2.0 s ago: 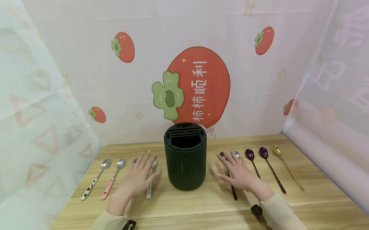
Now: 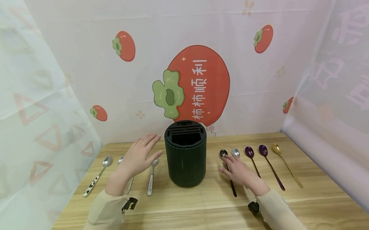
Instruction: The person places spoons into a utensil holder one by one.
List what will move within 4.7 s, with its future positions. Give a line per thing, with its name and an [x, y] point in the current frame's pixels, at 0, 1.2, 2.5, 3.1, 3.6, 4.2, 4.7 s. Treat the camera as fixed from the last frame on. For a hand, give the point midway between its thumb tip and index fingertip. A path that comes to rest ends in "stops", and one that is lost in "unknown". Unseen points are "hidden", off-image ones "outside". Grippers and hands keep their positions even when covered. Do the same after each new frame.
left hand: [160, 145] [164, 136] [174, 138] stops
right hand: [222, 164] [224, 164] [226, 167] [227, 170] [227, 169] stops

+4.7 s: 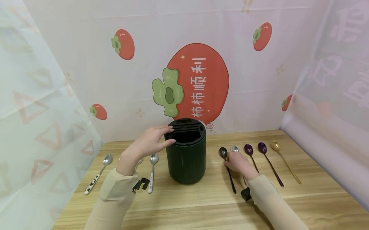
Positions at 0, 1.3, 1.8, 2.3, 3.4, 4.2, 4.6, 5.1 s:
black long-handled spoon: [228, 170] [228, 170] [228, 170] [228, 170] [228, 170] [226, 165] [225, 161] [224, 158]
right hand: [228, 165] [227, 164] [228, 161] [227, 163] [226, 165] [226, 161] [224, 157] [224, 153]

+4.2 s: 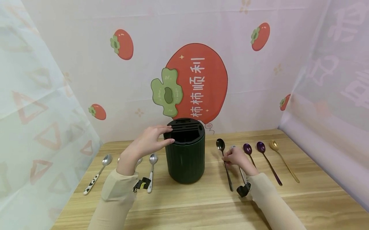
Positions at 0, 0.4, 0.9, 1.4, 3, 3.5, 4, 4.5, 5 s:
black long-handled spoon: [225, 164] [224, 160] [223, 158] [224, 154] [222, 141] [219, 137] [217, 133] [214, 129] [212, 126]
right hand: [225, 161] [223, 156] [223, 153] [223, 149] [222, 138] [220, 133] [217, 128] [214, 125] [211, 123]

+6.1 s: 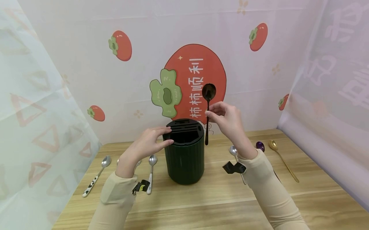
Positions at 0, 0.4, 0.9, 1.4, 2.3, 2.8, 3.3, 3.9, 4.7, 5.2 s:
black long-handled spoon: [208, 115] [208, 111] [208, 106] [203, 106] [199, 117] [198, 117] [199, 118] [199, 119] [200, 120] [195, 126]
right hand: [207, 112] [208, 108] [208, 104] [204, 104] [199, 114] [199, 116] [198, 119] [199, 120] [199, 123] [198, 125]

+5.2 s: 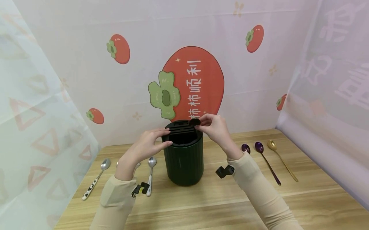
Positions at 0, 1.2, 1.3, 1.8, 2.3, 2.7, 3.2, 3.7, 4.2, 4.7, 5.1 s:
black long-handled spoon: [193, 127] [180, 137] stops
right hand: [197, 126] [220, 133] [221, 134] [228, 141] [234, 147] [236, 152] [237, 157] [238, 161] [237, 165] stops

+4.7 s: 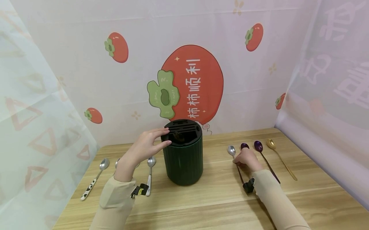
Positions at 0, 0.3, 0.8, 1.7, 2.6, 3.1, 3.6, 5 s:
silver long-handled spoon: [238, 167] [237, 166] [236, 165] [234, 163] [231, 158] [230, 155] [229, 153] [225, 146]
right hand: [236, 164] [236, 163] [235, 164] [234, 162] [230, 156] [229, 153] [228, 150] [225, 143]

